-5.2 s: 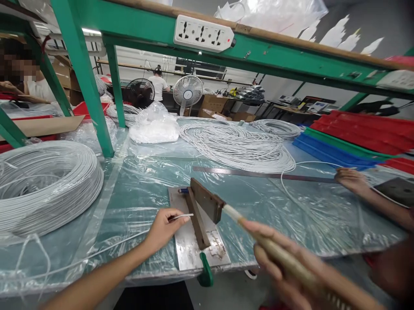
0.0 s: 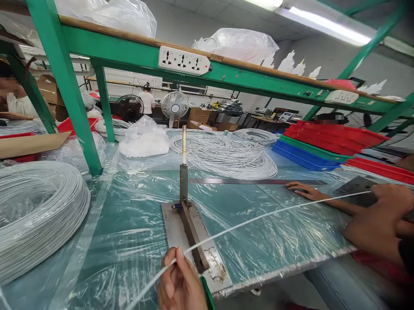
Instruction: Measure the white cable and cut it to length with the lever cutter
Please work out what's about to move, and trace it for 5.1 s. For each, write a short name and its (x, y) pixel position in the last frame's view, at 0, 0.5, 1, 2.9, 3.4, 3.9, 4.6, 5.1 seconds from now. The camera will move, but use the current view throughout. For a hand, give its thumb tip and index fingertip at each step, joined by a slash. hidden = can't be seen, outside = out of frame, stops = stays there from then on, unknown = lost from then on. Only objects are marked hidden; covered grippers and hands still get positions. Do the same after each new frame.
white cable: (176, 258) (124, 271) (186, 254) (193, 235) (192, 235) (180, 241) (177, 255) (141, 226)
cutter lever with blade and brass handle: (184, 164) (184, 164) (184, 164) (229, 258) (229, 256) (205, 204) (185, 162) (184, 164)
right hand: (175, 249)/(161, 263) (115, 259)/(97, 295) unknown

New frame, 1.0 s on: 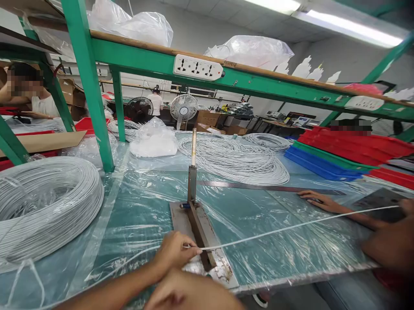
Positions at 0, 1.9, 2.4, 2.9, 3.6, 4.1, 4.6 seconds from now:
white cable: (194, 249) (201, 233) (200, 233) (190, 236) (187, 248) (158, 216) (195, 261)
cutter lever with blade and brass handle: (193, 164) (237, 256) (236, 255) (213, 204) (194, 162) stops
left hand: (197, 246)/(198, 253) (199, 232)/(189, 237) (200, 231)/(190, 237) (198, 233)/(188, 242) (192, 246)/(184, 259) (162, 215)/(163, 228) (185, 235)/(189, 229)

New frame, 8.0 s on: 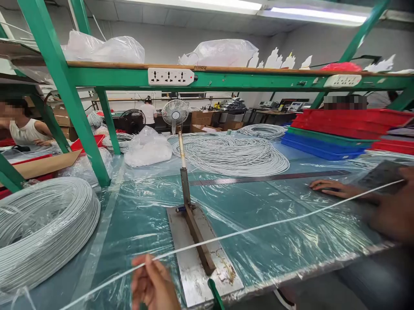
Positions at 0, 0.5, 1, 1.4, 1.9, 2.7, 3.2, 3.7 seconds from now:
white cable: (152, 260) (159, 250) (188, 242) (189, 243) (197, 237) (196, 237) (194, 237) (183, 241)
cutter lever with blade and brass handle: (184, 167) (184, 167) (184, 167) (182, 167) (203, 171) (228, 250) (228, 259) (233, 239)

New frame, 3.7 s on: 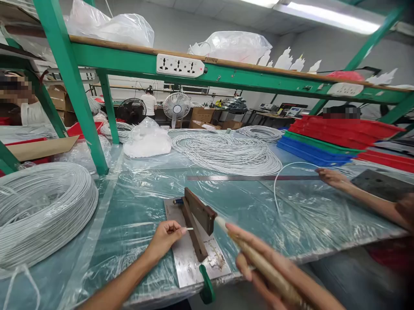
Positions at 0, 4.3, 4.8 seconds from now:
cutter lever with blade and brass handle: (230, 229) (183, 160) (183, 160)

